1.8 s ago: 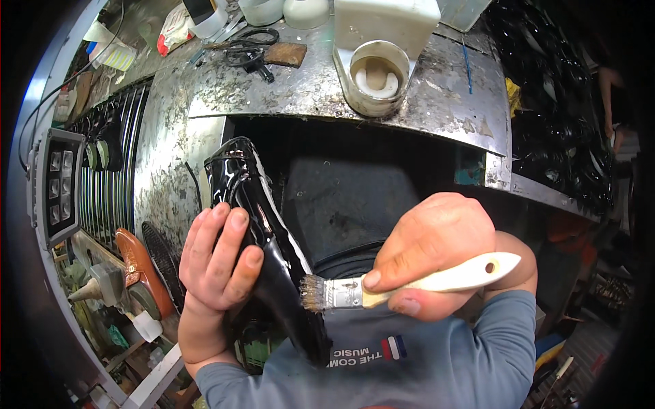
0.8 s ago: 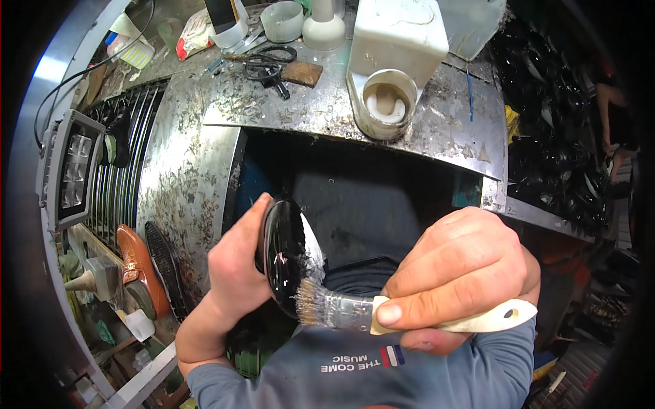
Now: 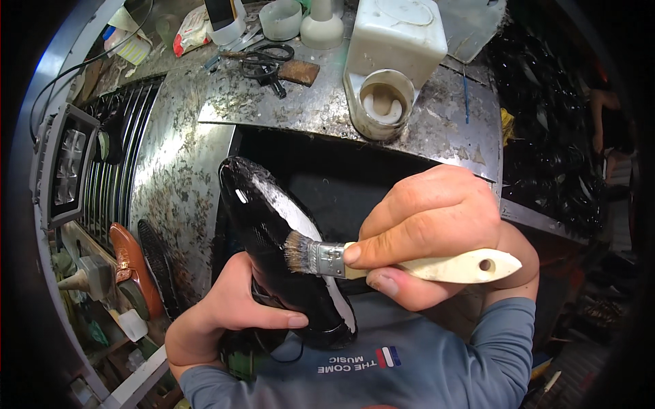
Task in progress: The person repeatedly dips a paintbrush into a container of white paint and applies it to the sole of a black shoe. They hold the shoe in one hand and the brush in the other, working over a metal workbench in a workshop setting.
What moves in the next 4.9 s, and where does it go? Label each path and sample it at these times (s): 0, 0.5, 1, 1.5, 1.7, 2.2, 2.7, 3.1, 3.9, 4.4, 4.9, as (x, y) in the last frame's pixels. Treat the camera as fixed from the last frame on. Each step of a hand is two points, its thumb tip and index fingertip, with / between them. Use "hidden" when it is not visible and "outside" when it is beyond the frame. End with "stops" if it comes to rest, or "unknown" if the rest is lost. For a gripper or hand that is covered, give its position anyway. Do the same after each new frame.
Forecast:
paintbrush with cream handle: (401, 264) (388, 272) (445, 117) (423, 115) (429, 112) (416, 159) (395, 266) (408, 301) (423, 299) (400, 277) (352, 234)
black shoe with white underside: (287, 254) (286, 257) (279, 261) (273, 254) (272, 255) (275, 253) (275, 254) (267, 248) (309, 264) (280, 294) (265, 300)
left hand: (307, 324)/(322, 259) (279, 303)/(303, 252) (271, 299)/(284, 240) (264, 288)/(267, 232) (249, 283)/(262, 237) (246, 282)/(268, 237) (254, 277)/(271, 237) (243, 262)/(262, 229) (288, 233)/(334, 224) (320, 244)/(368, 242) (333, 255)/(378, 262)
right hand: (376, 267)/(354, 252) (365, 277)/(353, 268) (425, 115)/(426, 104) (410, 112)/(414, 105) (414, 106)/(416, 96) (391, 170)/(394, 141) (357, 279)/(351, 261) (369, 311)/(366, 300) (371, 308)/(363, 306) (358, 298)/(343, 297) (358, 297)/(355, 286)

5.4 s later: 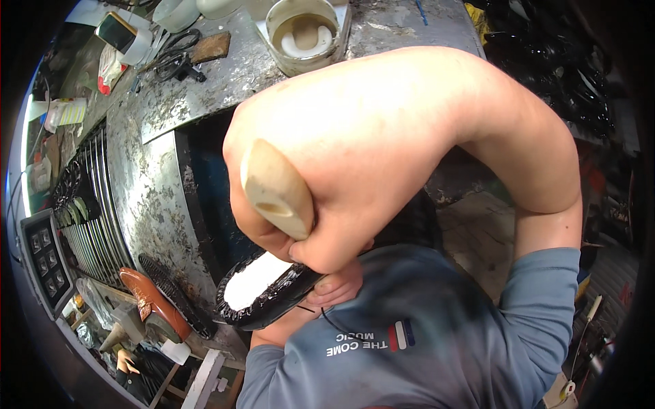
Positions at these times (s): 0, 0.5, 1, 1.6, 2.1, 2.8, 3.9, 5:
paintbrush with cream handle: (278, 199) (318, 103) (380, 89) (365, 78) (505, 44) (600, 68) (374, 88) (355, 9)
black shoe with white underside: (264, 284) (235, 258) (121, 214) (84, 193) hidden hidden hidden hidden
black shoe with white underside: hidden hidden hidden hidden hidden (584, 61) (321, 265) (260, 257)
left hand: (319, 233)/(363, 239) (231, 227)/(294, 205) (115, 224)/(115, 215) (92, 195)/(83, 210) (82, 196)/(71, 206) (153, 210)/(139, 195) (256, 279)/(264, 151) (284, 310)/(265, 221)
right hand: (307, 256)/(311, 249) (308, 148)/(268, 117) (394, 103)/(365, 83) (361, 95)/(345, 80) (483, 36)/(481, 16) unknown

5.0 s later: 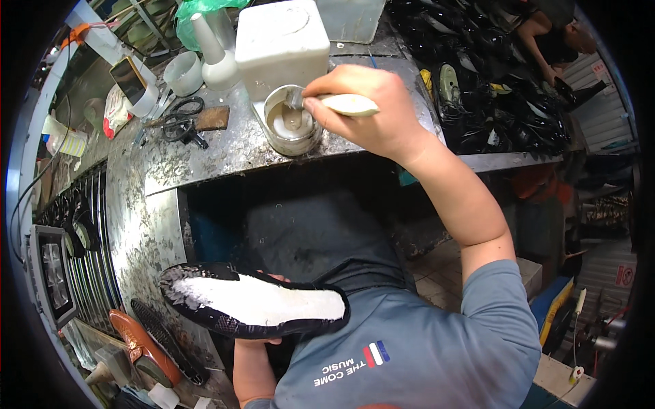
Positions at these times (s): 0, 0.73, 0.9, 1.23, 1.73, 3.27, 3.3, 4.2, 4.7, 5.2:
paintbrush with cream handle: (333, 102) (334, 216) (324, 237) (320, 238) (365, 290) (341, 267) (339, 267) (335, 269) (341, 290) (328, 106)
black shoe with white underside: (256, 302) (258, 314) (257, 309) (254, 310) (246, 304) (250, 280) (251, 280) (259, 280) (259, 290) (256, 294)
left hand: (278, 347)/(259, 272) (245, 325)/(240, 323) (251, 342)/(254, 335) (256, 349)/(256, 338) (224, 305)/(225, 300) (303, 342)/(269, 278) (301, 345)/(269, 278) (284, 333)/(271, 271) (240, 323)/(265, 275) (223, 318)/(244, 277)
right hand: (309, 105)/(313, 96) (324, 233)/(311, 211) (309, 255)/(298, 234) (299, 259)/(292, 243) (346, 310)/(332, 294) (318, 286)/(291, 272) (316, 283)/(290, 269) (318, 277)/(299, 271) (325, 301)/(312, 298) (315, 109)/(316, 101)

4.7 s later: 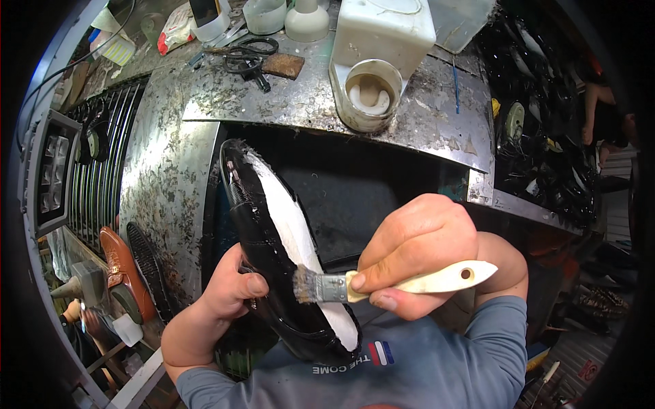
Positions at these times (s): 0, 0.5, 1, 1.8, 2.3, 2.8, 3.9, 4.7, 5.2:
paintbrush with cream handle: (394, 283) (415, 97) (430, 106) (382, 230) (407, 286) (425, 304) (337, 240) (413, 186) (420, 178)
black shoe with white underside: (287, 256) (276, 258) (269, 262) (282, 262) (263, 254) (277, 266) (257, 310) (216, 228) (104, 157)
left hand: (259, 286)/(292, 240) (236, 274)/(266, 236) (218, 265)/(252, 233) (251, 280)/(281, 239) (221, 254)/(257, 231) (228, 233)/(274, 220) (277, 220)/(332, 208) (191, 242)/(204, 203) (103, 149)/(102, 152)
right hand: (371, 290)/(362, 283) (403, 94)/(405, 88) (408, 102)/(411, 88) (331, 243)/(328, 219) (361, 303)/(359, 291) (379, 317)/(372, 308) (332, 293)/(323, 287) (437, 210)/(410, 181) (438, 189)/(420, 173)

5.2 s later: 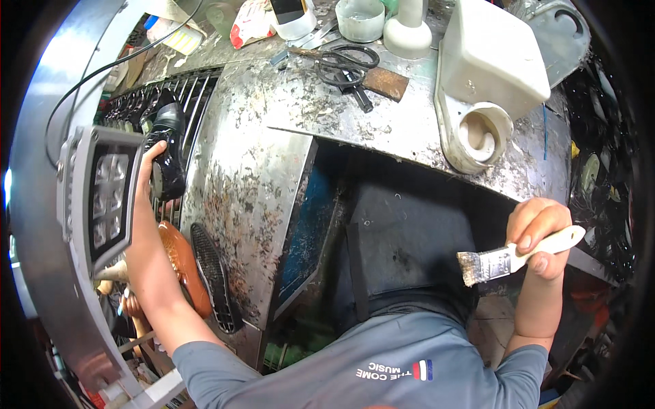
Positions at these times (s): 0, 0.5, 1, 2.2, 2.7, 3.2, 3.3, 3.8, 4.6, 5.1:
paintbrush with cream handle: (522, 254) (499, 220) (519, 233) (606, 194) (616, 208) hidden hidden (531, 290) (532, 160) (520, 166)
black shoe with white underside: (167, 151) (171, 132) (166, 124) hidden hidden hidden hidden hidden hidden hidden
black shoe with white underside: (587, 184) (587, 184) (587, 184) (582, 235) (581, 249) (576, 280) (526, 286) (385, 272) (373, 297) (367, 301)
left hand: (167, 144)/(164, 146) (170, 128)/(147, 133) (165, 133)/(149, 130) (374, 262)/(375, 235) (439, 293)/(445, 269) (467, 315)/(475, 257) (468, 324)/(476, 255) (365, 304)/(389, 240) (340, 318)/(374, 275) (344, 337)/(386, 279)
right hand: (535, 271)/(521, 246) (505, 232)/(497, 216) (505, 251)/(507, 221) (586, 202)/(607, 182) (601, 208)/(618, 189) unknown

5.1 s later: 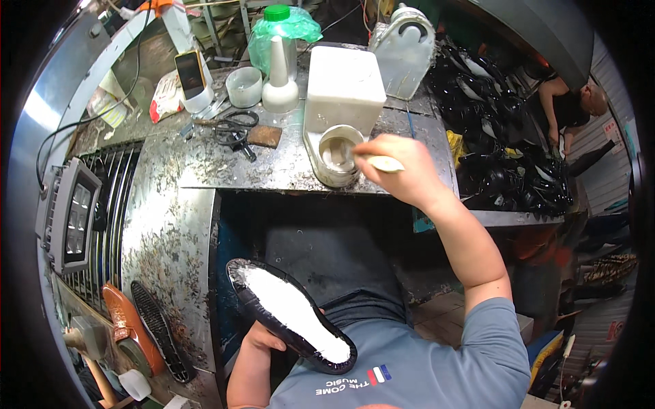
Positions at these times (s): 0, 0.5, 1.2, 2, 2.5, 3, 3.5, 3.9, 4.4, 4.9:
paintbrush with cream handle: (372, 160) (380, 159) (379, 247) (389, 291) (395, 309) (390, 308) (383, 283) (370, 280) (368, 298) (376, 155)
black shoe with white underside: (292, 315) (263, 299) (292, 302) (275, 292) (266, 288) (272, 294) (277, 292) (282, 292) (281, 296) (276, 294)
left hand: (282, 351)/(301, 292) (300, 341)/(273, 280) (282, 327)/(304, 318) (256, 296)/(268, 283) (242, 268)/(229, 237) (277, 291)/(249, 247) (315, 344)/(306, 301) (305, 346)/(308, 294) (275, 327)/(292, 287) (266, 320)/(268, 278)
right hand: (361, 162)/(360, 152) (363, 163)/(363, 151) (362, 261)/(357, 240) (371, 308)/(362, 291) (382, 328)/(368, 308) (379, 324)/(368, 308) (359, 291)/(342, 282) (350, 286)/(334, 278) (348, 307)/(339, 298) (363, 157)/(364, 150)

